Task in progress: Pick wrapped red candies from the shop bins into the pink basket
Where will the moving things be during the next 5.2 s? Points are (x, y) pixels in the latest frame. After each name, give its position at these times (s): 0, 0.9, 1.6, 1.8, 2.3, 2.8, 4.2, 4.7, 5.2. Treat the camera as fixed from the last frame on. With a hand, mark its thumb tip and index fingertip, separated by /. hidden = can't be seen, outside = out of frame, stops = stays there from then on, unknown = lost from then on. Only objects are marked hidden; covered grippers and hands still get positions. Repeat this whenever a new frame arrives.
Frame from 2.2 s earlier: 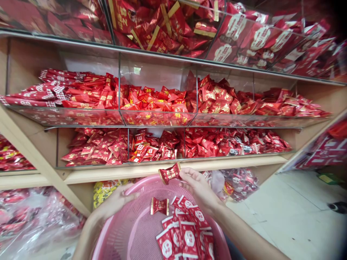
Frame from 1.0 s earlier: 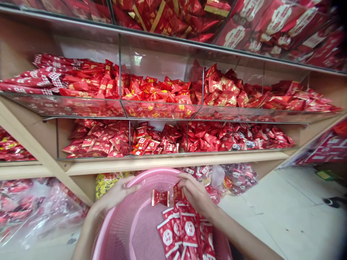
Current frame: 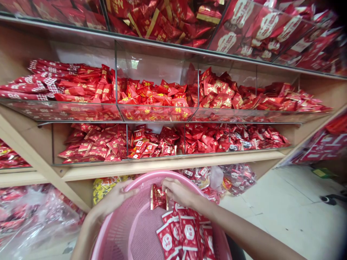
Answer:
pink plastic basket: (159, 224) (160, 224) (159, 225) (159, 225) (159, 222) (164, 210) (172, 244) stops
red candy with gold ends: (156, 199) (156, 199) (156, 199) (156, 199) (160, 198) (166, 201) (180, 199) (181, 198) (179, 209)
right hand: (169, 191)/(164, 193) (168, 191)/(166, 195) (171, 181)/(165, 182) (165, 192)/(159, 194) (151, 210)/(149, 203) (173, 197)/(168, 197) (186, 188)/(184, 196) (188, 189)/(187, 197) (178, 194)/(180, 201)

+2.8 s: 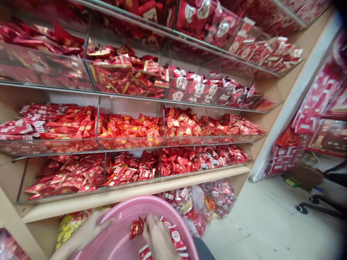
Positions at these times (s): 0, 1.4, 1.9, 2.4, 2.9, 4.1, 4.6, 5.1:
pink plastic basket: (138, 242) outside outside outside outside outside outside outside
red candy with gold ends: (138, 228) (148, 222) (148, 221) (146, 232) (139, 219) (139, 247) (143, 252) (143, 252)
red candy with gold ends: (142, 229) (142, 229) (142, 229) (142, 229) (142, 229) (142, 229) (142, 229) (153, 229)
right hand: (150, 225)/(145, 226) (159, 213)/(160, 222) (160, 213)/(160, 222) (150, 219)/(152, 227) (145, 221)/(145, 230) (167, 206)/(162, 205) (176, 216)/(170, 212) (176, 199)/(172, 211)

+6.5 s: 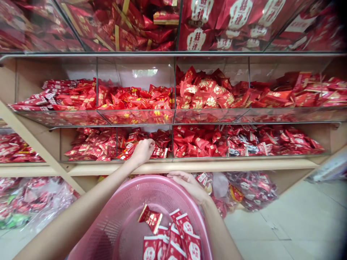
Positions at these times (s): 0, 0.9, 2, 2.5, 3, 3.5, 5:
red candy with gold ends: hidden (161, 180) (160, 206) stops
left hand: (154, 147)/(157, 146) (155, 176)/(155, 176) (156, 151)/(157, 152) (159, 149)/(156, 138) (152, 141)/(150, 137) (145, 194)/(156, 197) (159, 178)/(157, 179)
right hand: (175, 178)/(170, 174) (171, 181)/(174, 186) (171, 178)/(170, 183) stops

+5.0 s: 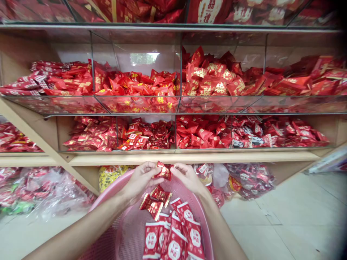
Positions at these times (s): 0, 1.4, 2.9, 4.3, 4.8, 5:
red candy with gold ends: (164, 171) (158, 193) stops
red candy with pale gold ends: hidden hidden (160, 150) (169, 179) (158, 182) (147, 182)

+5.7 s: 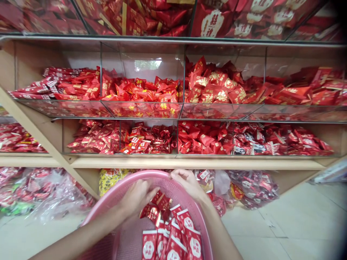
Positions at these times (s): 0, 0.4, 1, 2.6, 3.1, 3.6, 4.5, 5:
pink plastic basket: (146, 226) (140, 224) (143, 223) hidden hidden (140, 220) (137, 223) (138, 223)
red candy with gold ends: hidden hidden hidden (155, 185) (150, 200) stops
left hand: (159, 187)/(152, 193) (130, 185)/(137, 183) (123, 186)/(133, 181) unknown
right hand: (172, 174)/(170, 179) (170, 174)/(168, 180) (162, 149)/(165, 153) (161, 190)/(155, 190) (155, 143)/(158, 141) (163, 126)/(163, 123) (162, 149)/(161, 150) (161, 149)/(161, 151)

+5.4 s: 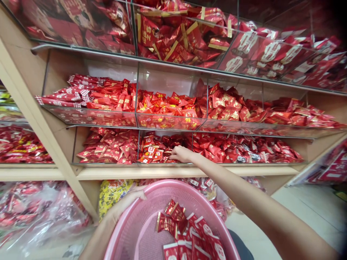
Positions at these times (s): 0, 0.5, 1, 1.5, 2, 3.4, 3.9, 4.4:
red candy with gold ends: hidden hidden hidden hidden hidden (172, 147) (177, 165) (176, 183)
right hand: (169, 158)/(174, 160) (170, 158)/(174, 160) (175, 155)/(173, 157) (176, 160)/(173, 160) (173, 158)/(173, 160) (174, 150)/(171, 150) (181, 168)/(180, 165) (183, 194)/(176, 180)

